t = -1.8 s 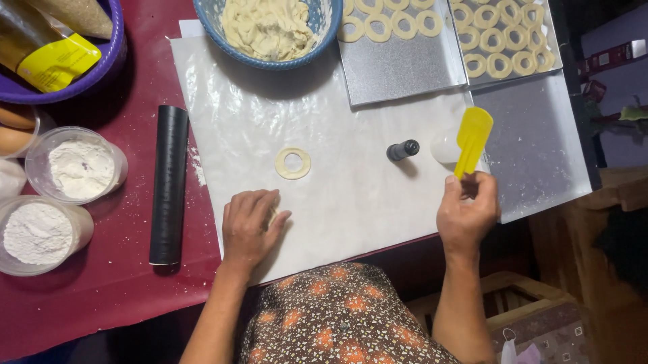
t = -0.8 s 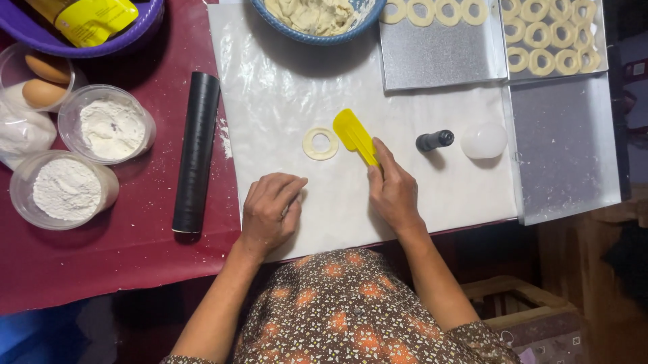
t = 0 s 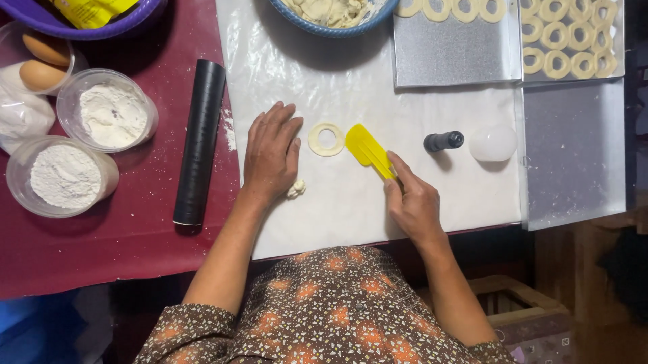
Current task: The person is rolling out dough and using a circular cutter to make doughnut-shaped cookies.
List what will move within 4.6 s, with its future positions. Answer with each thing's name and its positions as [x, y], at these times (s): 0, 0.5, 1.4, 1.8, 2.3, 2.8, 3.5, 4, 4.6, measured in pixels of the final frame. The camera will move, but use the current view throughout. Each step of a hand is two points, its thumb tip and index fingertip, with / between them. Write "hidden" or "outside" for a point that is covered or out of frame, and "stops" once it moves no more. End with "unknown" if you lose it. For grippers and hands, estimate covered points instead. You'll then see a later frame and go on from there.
yellow plastic spatula: [372, 154] [367, 163] [357, 170] [358, 147] [360, 143] [352, 133] [350, 144] [362, 140] [357, 166]
left hand: [296, 140]/[300, 122] [296, 142]/[299, 125] [296, 144]/[298, 128] stops
right hand: [389, 180]/[391, 148] [386, 188]/[386, 155] [376, 195]/[379, 164] [375, 173]/[379, 141] [377, 168]/[377, 136] [373, 165]/[373, 135] [369, 166]/[365, 137] [387, 166]/[383, 136] [388, 189]/[380, 159]

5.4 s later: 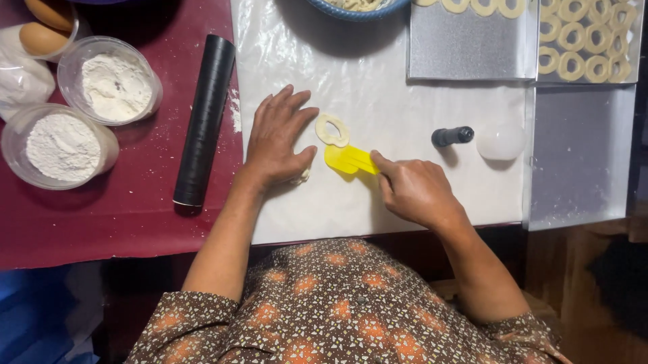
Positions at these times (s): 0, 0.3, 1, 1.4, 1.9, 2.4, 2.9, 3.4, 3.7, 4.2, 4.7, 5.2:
yellow plastic spatula: [353, 161] [347, 161] [333, 150] [332, 143] [337, 147] [351, 170] [376, 156] [359, 142] [346, 138] [385, 128] [449, 112] [493, 81]
dough ring: [332, 129] [332, 129] [338, 130] [340, 127] [338, 126] [337, 129] [337, 129] [335, 127] [327, 124] [369, 108] [436, 89] [483, 55]
left hand: [311, 153]/[315, 112] [306, 156]/[314, 107] [296, 150]/[307, 92] [294, 148]/[307, 92] [295, 147]/[310, 98] [300, 138]/[310, 99] [299, 137]/[310, 102] [297, 134]/[308, 101] [297, 132]/[307, 100] [341, 130]/[364, 106] [400, 114]/[431, 99] [438, 88]/[486, 58]
right hand: [388, 182]/[376, 160] [381, 180]/[369, 157] [357, 181]/[357, 155] [349, 172]/[353, 145] [353, 171]/[361, 168] [371, 194]/[376, 191] [398, 181]/[404, 178] [378, 163]/[381, 160] [366, 157]/[368, 153] [396, 156]/[398, 151] [457, 142]/[458, 137] [495, 111]/[499, 104]

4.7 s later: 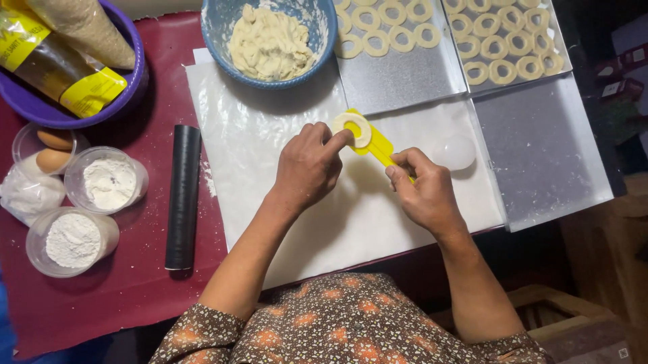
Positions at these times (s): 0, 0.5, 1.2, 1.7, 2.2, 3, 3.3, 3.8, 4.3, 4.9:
yellow plastic spatula: [377, 144] [410, 109] [369, 83] [365, 79] [370, 76] [368, 86] [369, 83] [380, 69] [366, 80] [376, 71]
dough ring: [352, 129] [390, 90] [351, 70] [349, 70] [352, 73] [350, 78] [352, 77] [357, 76] stops
left hand: [329, 157]/[347, 140] [360, 127]/[386, 96] [333, 112]/[339, 89] [335, 108]/[343, 75] [335, 105]/[347, 76] [331, 106]/[344, 78] [334, 103]/[344, 84] stops
right hand: [391, 167]/[393, 162] [421, 132]/[423, 125] [382, 98]/[386, 91] [382, 98]/[386, 95] [387, 97]/[391, 93] [382, 105]/[386, 101] [384, 103]/[388, 98] [396, 94]/[403, 88] [391, 94]/[394, 94] [396, 91]/[400, 87]

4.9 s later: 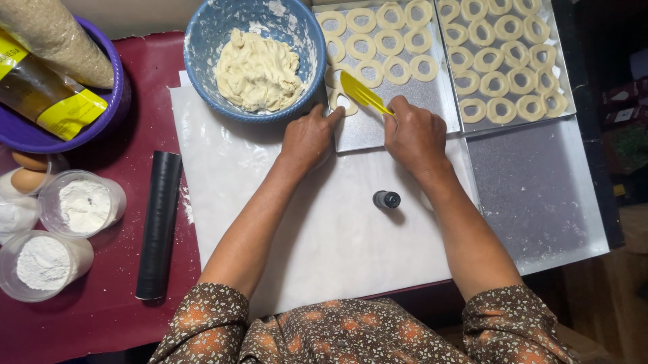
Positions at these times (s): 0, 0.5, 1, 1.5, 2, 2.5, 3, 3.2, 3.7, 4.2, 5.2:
yellow plastic spatula: [367, 96] [371, 95] [368, 95] [375, 114] [370, 117] [385, 110] [387, 110] [388, 112] [383, 113] [393, 115] [333, 212]
left hand: [322, 129]/[340, 105] [320, 130]/[340, 107] [323, 127]/[338, 108] [325, 130]/[340, 108] [323, 130]/[335, 107] [323, 132]/[334, 109] [322, 136]/[336, 110] [322, 139]/[337, 112] [323, 142]/[337, 115] [321, 166]/[334, 137] [228, 203]/[235, 184]
right hand: [387, 116]/[392, 113] [389, 117]/[395, 111] [386, 117]/[390, 113] [394, 134]/[399, 132] [389, 138]/[393, 134] [402, 133]/[407, 130] [403, 133]/[409, 127] [413, 132]/[414, 127] [414, 126]/[406, 123] [426, 141]/[427, 135] [251, 269]/[243, 245]

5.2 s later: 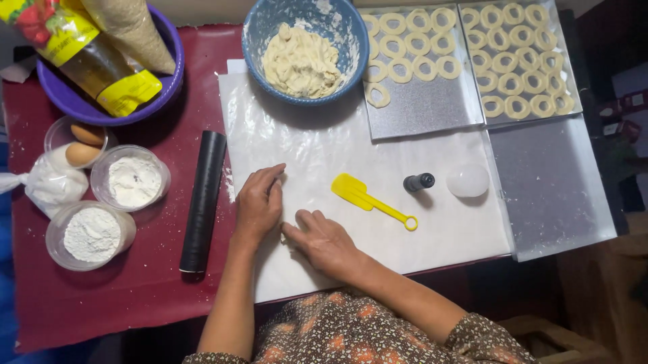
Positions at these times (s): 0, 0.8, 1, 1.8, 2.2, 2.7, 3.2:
left hand: [275, 183]/[282, 165] [272, 146]/[278, 124] [280, 91]/[286, 66] [292, 65]/[291, 59] stops
right hand: [293, 248]/[286, 224] [309, 146]/[309, 137] [314, 72]/[309, 56] [312, 67]/[312, 58] [312, 68]/[313, 59] [320, 65]/[325, 40] [319, 72]/[322, 58]

